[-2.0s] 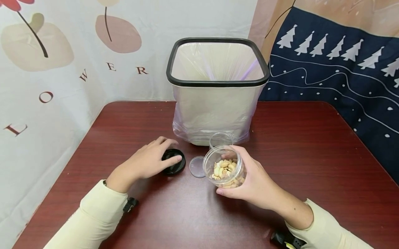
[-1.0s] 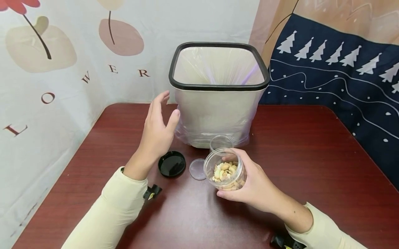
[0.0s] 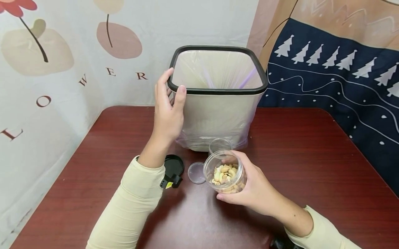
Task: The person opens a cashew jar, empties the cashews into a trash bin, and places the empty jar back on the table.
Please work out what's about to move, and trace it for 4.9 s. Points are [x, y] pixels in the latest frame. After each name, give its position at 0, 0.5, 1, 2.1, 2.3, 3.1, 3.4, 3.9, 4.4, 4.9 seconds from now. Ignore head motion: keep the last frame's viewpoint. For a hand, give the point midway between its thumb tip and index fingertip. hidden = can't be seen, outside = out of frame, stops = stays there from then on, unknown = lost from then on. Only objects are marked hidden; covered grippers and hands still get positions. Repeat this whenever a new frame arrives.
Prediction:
wide clear plastic jar: [225, 172] [225, 171] [227, 171] [252, 149] [258, 144] [285, 123] [291, 114] [294, 98] [293, 84] [289, 68]
cashews: [226, 175] [227, 174] [228, 174] [250, 153] [256, 149] [280, 129] [286, 121] [290, 104] [290, 93] [290, 78]

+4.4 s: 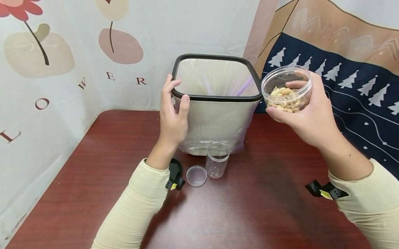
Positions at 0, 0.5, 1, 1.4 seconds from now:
wide clear plastic jar: [287, 92] [283, 77] [276, 67] [271, 60]
cashews: [284, 100] [284, 86] [280, 76] [274, 70]
right hand: [277, 90] [275, 77] [269, 65] [262, 60]

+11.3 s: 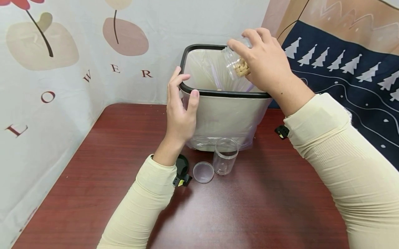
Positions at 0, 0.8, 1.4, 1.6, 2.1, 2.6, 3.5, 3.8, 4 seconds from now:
cashews: [242, 68] [237, 71] [218, 88] stops
right hand: [234, 57] [235, 56] [234, 56] [234, 56] [233, 54] [232, 52] [228, 51] [227, 56] [228, 50]

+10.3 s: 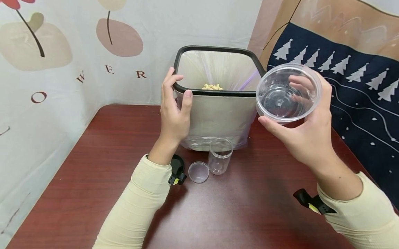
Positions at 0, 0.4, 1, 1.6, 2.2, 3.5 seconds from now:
wide clear plastic jar: [287, 95] [287, 112] [272, 130] [261, 140] [251, 147] [244, 157]
right hand: [278, 96] [278, 113] [267, 130] [254, 140] [245, 146] [237, 156]

